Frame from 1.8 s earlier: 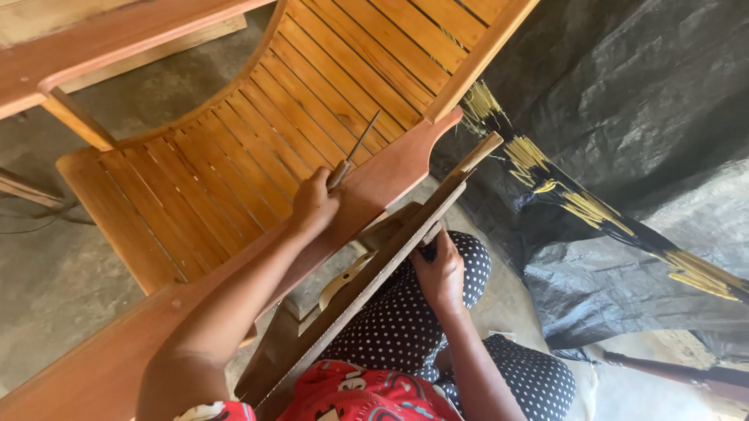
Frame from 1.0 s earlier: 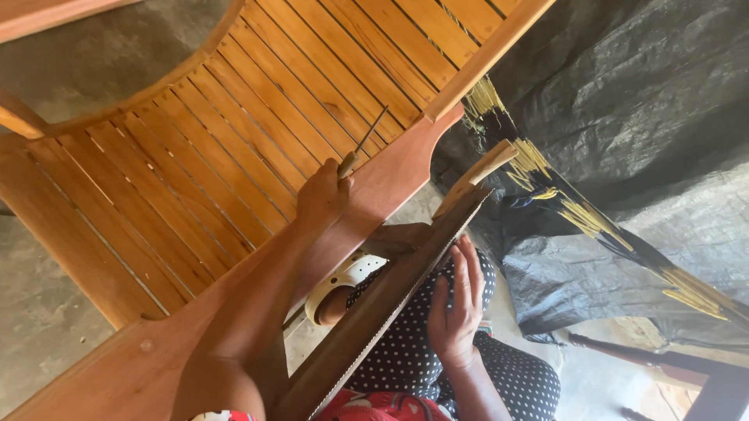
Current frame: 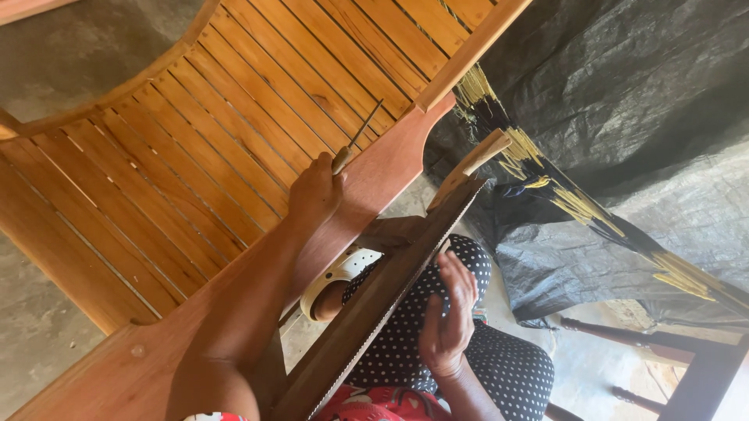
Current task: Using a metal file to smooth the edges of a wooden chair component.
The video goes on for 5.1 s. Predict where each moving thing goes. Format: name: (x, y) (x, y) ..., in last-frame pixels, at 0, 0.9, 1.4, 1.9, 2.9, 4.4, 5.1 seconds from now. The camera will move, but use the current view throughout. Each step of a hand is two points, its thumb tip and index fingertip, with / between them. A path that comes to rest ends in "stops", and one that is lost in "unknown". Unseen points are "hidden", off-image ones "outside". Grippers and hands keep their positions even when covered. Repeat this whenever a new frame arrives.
metal file with wooden handle: (352, 143) (356, 137) (366, 124) (404, 202) (416, 239) (418, 260) (437, 250)
left hand: (344, 175)/(330, 167) (345, 170)/(330, 164) (350, 159)/(335, 147) (370, 243)/(381, 211) (373, 265)/(392, 234) (357, 302)/(402, 266) (370, 286)/(422, 252)
right hand: (440, 295)/(445, 265) (431, 269)/(450, 243) (414, 265)/(456, 230) (417, 265)/(452, 233) (420, 268)/(452, 237) (417, 264)/(450, 231) (413, 263)/(447, 233)

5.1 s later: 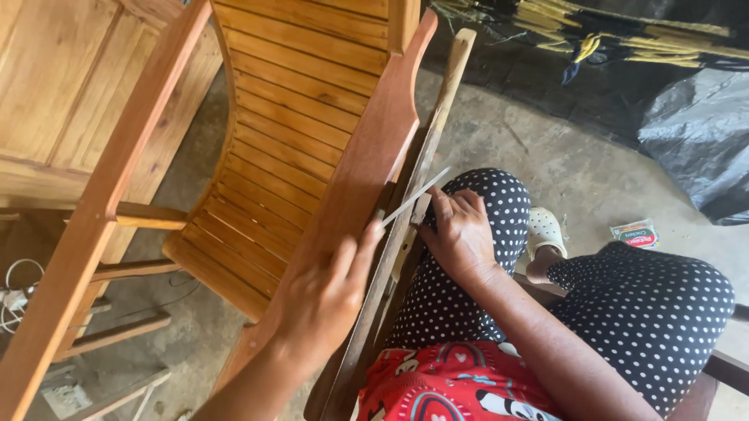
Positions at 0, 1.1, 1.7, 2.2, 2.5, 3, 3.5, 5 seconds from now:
metal file with wooden handle: (396, 213) (363, 233) (377, 211) (378, 214) (378, 213) (373, 219) (380, 217) (367, 229)
left hand: (347, 271)/(370, 224) (311, 289)/(329, 252) (330, 253)/(331, 225) (328, 243)/(333, 216) (329, 246)/(334, 219) (329, 252)/(331, 230) (334, 257)/(348, 225) (322, 292)/(332, 254)
right hand: (419, 228)/(433, 185) (418, 195)/(422, 192) (436, 180)/(439, 179) (441, 189)/(444, 190) (442, 190)/(444, 190) (434, 186)/(436, 184) (439, 178)/(441, 172) (411, 241)/(429, 173)

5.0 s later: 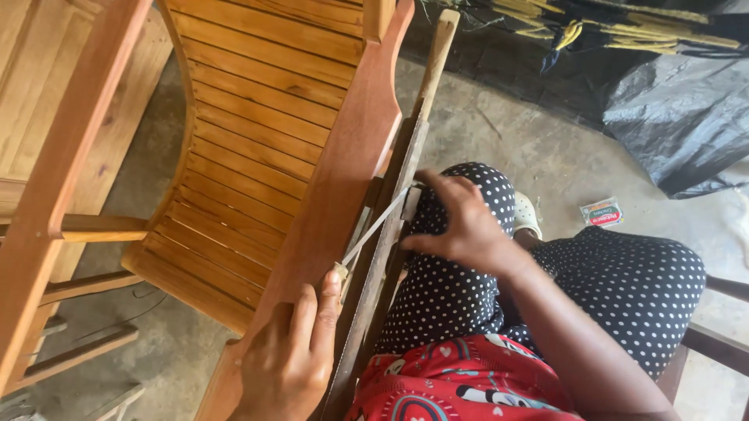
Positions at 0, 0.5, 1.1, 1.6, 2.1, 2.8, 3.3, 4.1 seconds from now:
metal file with wooden handle: (365, 239) (374, 226) (387, 207) (378, 220) (348, 243) (366, 214) (369, 214) (362, 219)
left hand: (320, 311)/(329, 270) (329, 293)/(343, 250) (345, 273)/(359, 229) (333, 287)/(353, 243) (300, 311)/(317, 272) (324, 266)/(327, 235) (330, 260)/(336, 230) (322, 265)/(330, 231)
right hand: (409, 244)/(424, 170) (407, 226)/(413, 182) (401, 221)/(412, 180) (398, 220)/(411, 179) (396, 219)/(409, 177) (394, 215)/(409, 176) (395, 215)/(411, 177) (398, 221)/(407, 177)

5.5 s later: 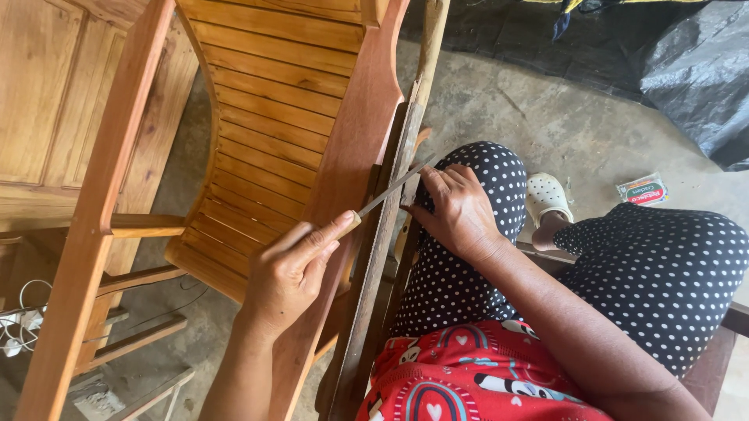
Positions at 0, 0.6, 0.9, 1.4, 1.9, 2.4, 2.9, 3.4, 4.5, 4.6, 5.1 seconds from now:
metal file with wooden handle: (372, 205) (369, 223) (380, 210) (359, 247) (357, 243) (365, 222) (378, 203) (362, 225) (332, 175) stops
left hand: (334, 244)/(347, 212) (330, 288)/(349, 242) (341, 281)/(362, 231) (316, 318)/(338, 266) (315, 312)/(333, 264) (318, 297)/(337, 243) (336, 269)/(349, 224) (326, 297)/(338, 243) (332, 190)/(330, 194) stops
right hand: (413, 212)/(420, 169) (412, 213)/(418, 166) (414, 215)/(418, 167) (409, 215)/(416, 170) (404, 215)/(415, 171) (406, 208)/(414, 166) (404, 207)/(415, 167) (403, 205)/(415, 166) (420, 232)/(399, 182) (415, 233)/(392, 186) (410, 247)/(379, 208)

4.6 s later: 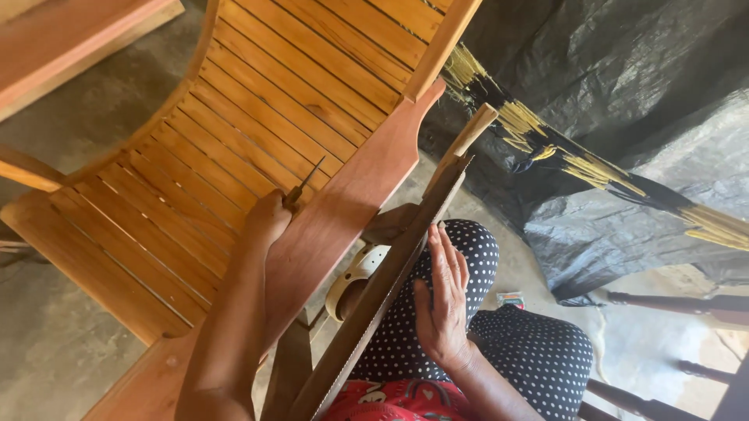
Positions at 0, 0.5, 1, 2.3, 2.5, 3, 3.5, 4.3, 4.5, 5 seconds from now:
metal file with wooden handle: (301, 187) (301, 187) (305, 185) (307, 181) (307, 180) (307, 179) (305, 172) (304, 177) (303, 177) (309, 149)
left hand: (297, 203)/(285, 205) (297, 204)/(284, 203) (298, 202)/(285, 201) (300, 199)/(287, 199) (301, 198)/(287, 198) (300, 198)/(286, 200) (298, 191)/(286, 191) (300, 195)/(285, 195) (299, 194)/(284, 193) (299, 180)/(296, 170)
right hand: (423, 283)/(436, 235) (417, 295)/(419, 250) (422, 286)/(433, 246) (424, 287)/(429, 244) (426, 288)/(429, 242) (503, 265)/(499, 264) (483, 293)/(482, 288) (440, 265)/(431, 231) (439, 267)/(429, 231) (470, 256)/(483, 221)

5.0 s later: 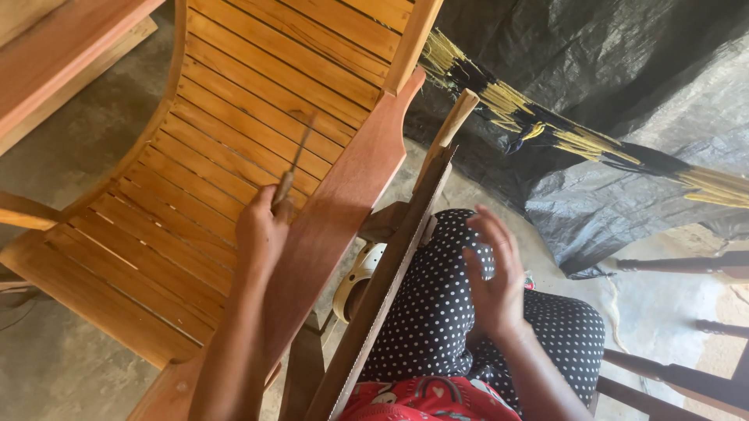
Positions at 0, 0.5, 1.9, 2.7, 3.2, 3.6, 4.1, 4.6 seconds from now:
metal file with wooden handle: (293, 166) (382, 239) (380, 248) (386, 239) (386, 238) (384, 239) stops
left hand: (288, 199)/(283, 189) (354, 280)/(358, 236) (342, 284)/(349, 246) (348, 275)/(371, 239) (348, 268)/(371, 234) (348, 268)/(368, 235) (345, 274)/(365, 239) (343, 274)/(356, 243)
right hand: (468, 251)/(476, 215) (483, 210)/(470, 191) (438, 217)/(430, 214) (442, 213)/(435, 213) (443, 214)/(436, 214) (442, 215)/(435, 216) (440, 217)/(433, 217) (439, 220)/(432, 218)

